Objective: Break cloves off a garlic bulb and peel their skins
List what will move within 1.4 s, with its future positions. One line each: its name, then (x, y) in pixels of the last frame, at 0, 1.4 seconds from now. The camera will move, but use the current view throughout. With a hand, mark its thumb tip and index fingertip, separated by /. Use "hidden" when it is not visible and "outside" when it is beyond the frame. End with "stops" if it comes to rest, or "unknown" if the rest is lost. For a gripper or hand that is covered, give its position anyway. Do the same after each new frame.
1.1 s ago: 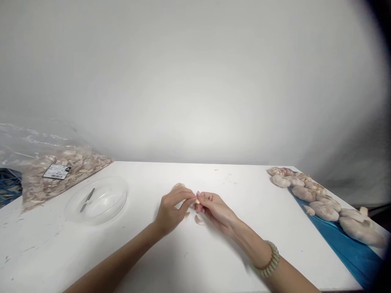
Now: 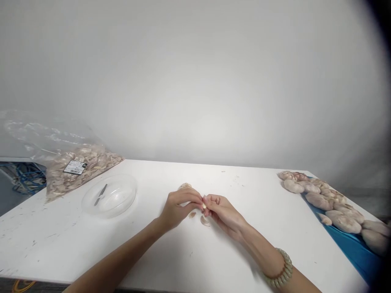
garlic clove: (203, 205) (208, 194)
left hand: (202, 204)/(203, 207) (195, 197)/(199, 200)
right hand: (204, 195)/(207, 209) (210, 191)/(205, 191)

